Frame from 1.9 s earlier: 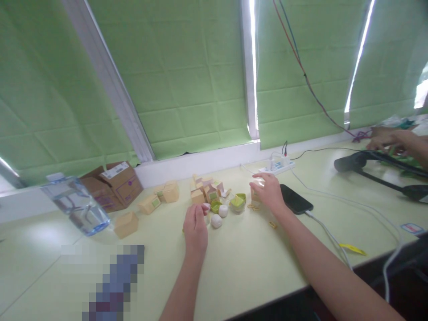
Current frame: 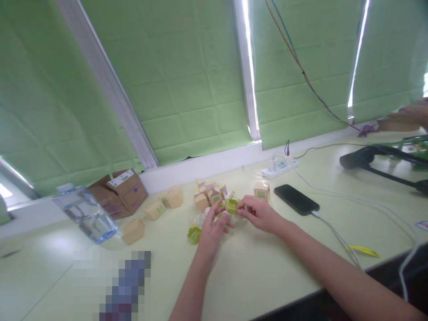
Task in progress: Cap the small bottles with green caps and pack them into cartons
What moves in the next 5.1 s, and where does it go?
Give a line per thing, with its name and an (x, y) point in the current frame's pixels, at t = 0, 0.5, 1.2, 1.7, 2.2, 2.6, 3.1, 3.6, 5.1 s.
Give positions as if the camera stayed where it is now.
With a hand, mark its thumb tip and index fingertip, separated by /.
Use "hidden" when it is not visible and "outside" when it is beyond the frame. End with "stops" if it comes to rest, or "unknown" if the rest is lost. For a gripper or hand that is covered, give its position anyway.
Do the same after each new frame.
green cap: (231, 206) (226, 212) (229, 213) (227, 214) (229, 213) (230, 215) (233, 211) (232, 214) (237, 214)
left hand: (226, 212)/(224, 203) (233, 220)/(223, 205) (233, 221)/(227, 205) (234, 222)/(224, 206) (234, 224)/(224, 206) (237, 225)/(227, 209) (230, 215)/(228, 206) (229, 213)/(234, 215) (230, 214)/(229, 220)
right hand: (239, 212)/(238, 212) (238, 212)/(235, 210) (233, 218)/(230, 217) (233, 217)/(231, 218) (235, 218)/(232, 219) (235, 221)/(232, 222) (237, 214)/(232, 217) (236, 216)/(231, 217) (239, 211)/(243, 221)

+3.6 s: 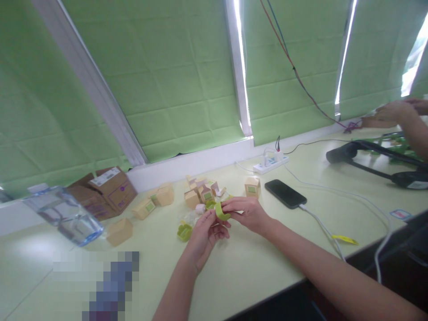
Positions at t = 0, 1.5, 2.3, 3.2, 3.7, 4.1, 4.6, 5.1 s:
green cap: (222, 211) (226, 210) (227, 214) (215, 210) (195, 214) (198, 210) (193, 210) (204, 208)
small white bottle: hidden hidden hidden hidden (211, 223) (211, 223) (213, 222) (222, 204)
left hand: (218, 210)/(223, 212) (219, 211)/(219, 217) (225, 214)/(225, 208) (212, 208)/(216, 212) (186, 206)/(201, 212) (193, 204)/(199, 205) (187, 206)/(199, 203) (201, 207)/(202, 199)
right hand: (226, 213)/(221, 214) (228, 208)/(233, 218) (233, 212)/(241, 219) (246, 200)/(246, 204) (237, 205)/(234, 206) unknown

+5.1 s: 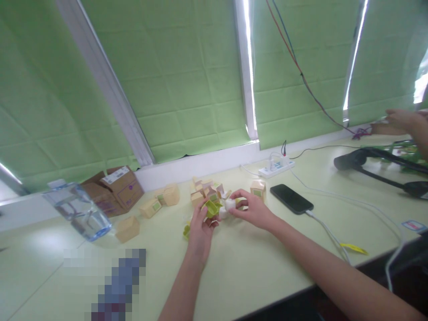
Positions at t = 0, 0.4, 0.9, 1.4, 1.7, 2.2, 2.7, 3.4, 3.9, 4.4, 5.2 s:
green cap: (211, 209) (221, 210) (222, 212) (223, 213) (223, 210) (221, 211) (222, 216) (222, 216) (223, 216) stops
small white bottle: (230, 205) (230, 205) (229, 208) (229, 212) stops
left hand: (209, 207)/(209, 200) (224, 213)/(218, 202) (224, 212)/(221, 203) (225, 214)/(223, 204) (227, 215)/(222, 202) (226, 214)/(223, 204) (221, 212)/(224, 206) (221, 212)/(225, 204) (223, 214)/(225, 206) (231, 221)/(226, 206) (229, 223)/(227, 207)
right hand: (232, 212)/(231, 201) (233, 213)/(231, 199) (230, 216)/(228, 202) (230, 219)/(228, 210) (229, 216)/(226, 207) (229, 218)/(224, 207) (228, 218)/(220, 209) (227, 219)/(222, 208) (227, 217)/(224, 208) (232, 210)/(227, 207) (241, 204)/(234, 213)

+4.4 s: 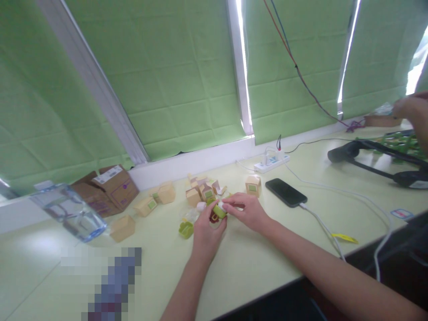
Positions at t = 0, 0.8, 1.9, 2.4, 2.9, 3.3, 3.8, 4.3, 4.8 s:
green cap: (219, 212) (220, 213) (210, 209) (210, 208) (211, 208) (215, 210) (219, 213) stops
small white bottle: (223, 206) (224, 209) (214, 204) (213, 202) (215, 202) (221, 206) (225, 209) stops
clear plastic cover with yellow sticker: hidden hidden (223, 198) (224, 193) (230, 203) (232, 211) (232, 208) (230, 208) (229, 209)
left hand: (225, 217)/(221, 202) (223, 220)/(222, 203) (214, 215)/(210, 202) (216, 212)/(209, 200) (219, 212)/(211, 200) (222, 216)/(218, 201) (226, 219)/(223, 202) stops
right hand: (225, 207)/(221, 204) (234, 200)/(228, 209) (219, 199)/(222, 196) (226, 186)/(227, 192) (230, 203)/(236, 196) (227, 222)/(222, 198) (229, 221)/(224, 194) (227, 223)/(222, 197) (231, 219)/(223, 198)

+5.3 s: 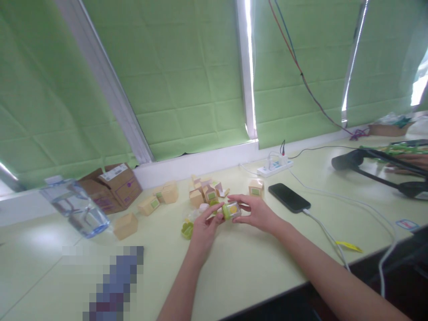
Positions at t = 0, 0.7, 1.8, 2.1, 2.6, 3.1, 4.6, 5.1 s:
green cap: (226, 211) (224, 213) (221, 211) (222, 211) (222, 210) (222, 208) (237, 211) (232, 209)
small tan carton with green label: (210, 194) (210, 194) (210, 194) (210, 194) (211, 193) (212, 192) (226, 222) (231, 224)
left hand: (224, 214)/(224, 205) (223, 214)/(223, 206) (215, 206)/(213, 200) (206, 196)/(206, 186) (207, 191)/(209, 190) (207, 192)/(209, 193) (232, 221)/(226, 212) (229, 223)/(222, 216)
right hand: (234, 222)/(228, 198) (226, 223)/(224, 205) (227, 220)/(226, 205) (228, 220)/(228, 205) (228, 220)/(228, 205) (229, 215)/(229, 201) (233, 226)/(229, 202) (229, 222)/(224, 197)

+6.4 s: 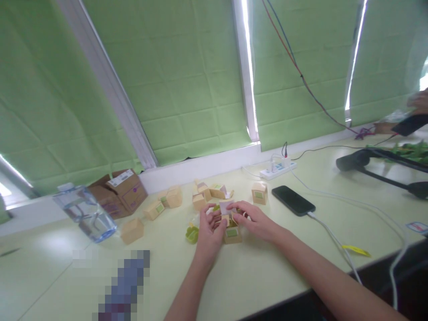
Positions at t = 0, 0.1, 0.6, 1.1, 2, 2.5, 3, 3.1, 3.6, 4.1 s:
small tan carton with green label: (231, 232) (232, 230) (231, 231) (232, 230) (232, 228) (238, 185) (243, 195) stops
left hand: (227, 219)/(217, 206) (227, 220)/(216, 204) (221, 217)/(228, 217) (229, 223)/(231, 218) (226, 221)/(229, 221) (223, 220)/(222, 214) (229, 226)/(232, 222) (229, 227)/(233, 225) (228, 229)/(233, 230) (214, 222)/(220, 220)
right hand: (235, 217)/(228, 211) (234, 219)/(228, 211) (234, 222)/(232, 217) (239, 215)/(232, 217) (232, 232)/(229, 219) (235, 186)/(237, 174) (242, 188)/(239, 180) (240, 188)/(238, 183) (222, 214)/(219, 216) (229, 217)/(224, 218)

